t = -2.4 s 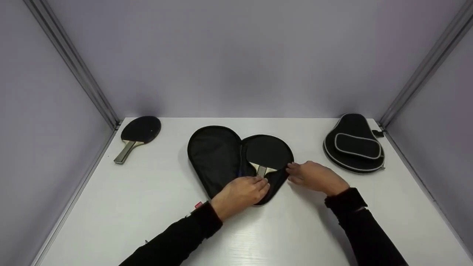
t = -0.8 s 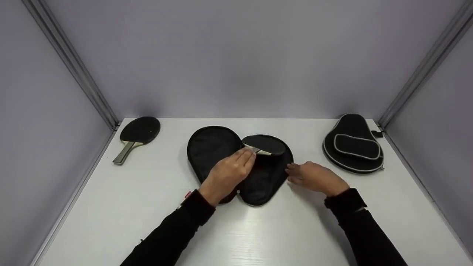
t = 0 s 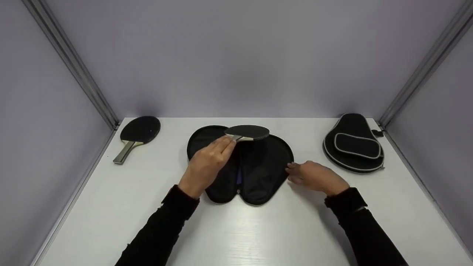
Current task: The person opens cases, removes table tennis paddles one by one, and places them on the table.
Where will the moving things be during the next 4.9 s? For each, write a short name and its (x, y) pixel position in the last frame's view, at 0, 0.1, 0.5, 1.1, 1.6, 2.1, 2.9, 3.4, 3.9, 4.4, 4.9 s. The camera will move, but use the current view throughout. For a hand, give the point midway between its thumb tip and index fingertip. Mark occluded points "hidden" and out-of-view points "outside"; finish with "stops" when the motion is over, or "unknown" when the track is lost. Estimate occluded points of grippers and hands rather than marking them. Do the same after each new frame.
black table tennis paddle: (244, 134) (239, 131) (224, 125) (203, 120) (190, 120) (183, 126) (182, 130) (181, 132) (176, 131) stops
left hand: (228, 144) (224, 142) (209, 136) (189, 130) (179, 130) (173, 133) (172, 144) (169, 150) (166, 149) (165, 155) (172, 142)

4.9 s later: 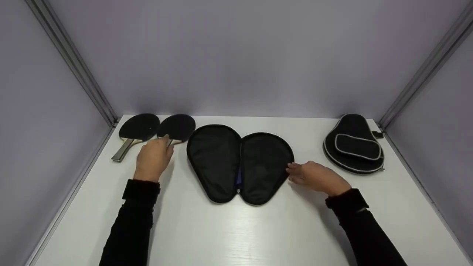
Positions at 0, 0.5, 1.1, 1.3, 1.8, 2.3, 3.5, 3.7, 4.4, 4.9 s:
blue paddle case with black lining: (240, 165) (241, 165) (243, 163) (245, 165) (247, 169) (250, 169) (244, 168) (244, 169) (222, 171) (203, 171)
left hand: (172, 141) (191, 144) (204, 133) (210, 133) (223, 139) (240, 156) (241, 184) (240, 185) (217, 192) (199, 192)
right hand: (288, 174) (288, 174) (288, 175) (286, 175) (282, 178) (281, 178) (274, 187) (275, 188) (286, 183) (308, 170)

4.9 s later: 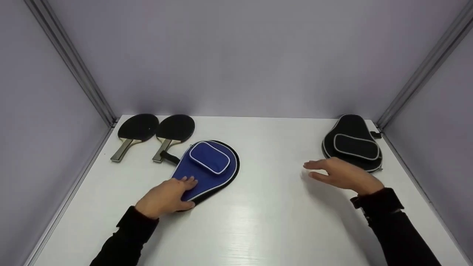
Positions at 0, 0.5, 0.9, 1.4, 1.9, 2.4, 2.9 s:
black paddle case with white piping: (352, 145) (352, 145) (352, 144) (351, 145) (336, 147) (322, 148) hidden
right hand: (306, 170) (347, 147) (357, 145) (353, 147) (337, 149) (322, 151) unknown

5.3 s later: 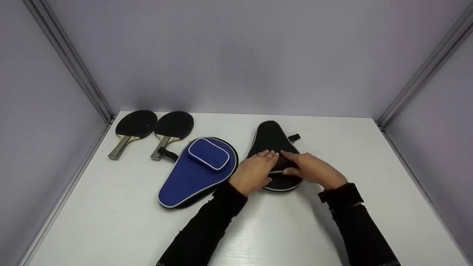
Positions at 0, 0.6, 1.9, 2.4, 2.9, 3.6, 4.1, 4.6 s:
black paddle case with white piping: (274, 157) (276, 158) (276, 155) (275, 153) (274, 152) (278, 155) (285, 164) (286, 164)
left hand: (274, 166) (274, 171) (277, 168) (277, 165) (277, 165) (287, 167) (298, 174) (282, 167)
right hand: (283, 161) (306, 162) (314, 176) (314, 177) (312, 181) (319, 174) (324, 167) (325, 163)

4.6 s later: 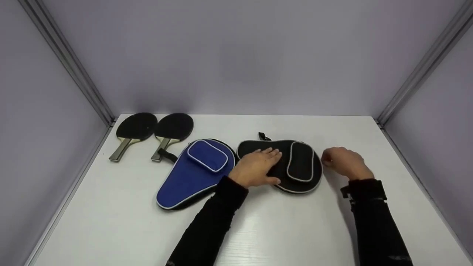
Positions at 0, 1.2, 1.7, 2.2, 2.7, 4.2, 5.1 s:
black paddle case with white piping: (285, 163) (286, 157) (286, 151) (285, 147) (285, 147) (289, 157) (288, 179)
left hand: (281, 166) (276, 160) (277, 154) (278, 150) (277, 149) (284, 174) (295, 201)
right hand: (324, 161) (328, 160) (327, 162) (321, 166) (316, 172) (323, 162) (312, 160)

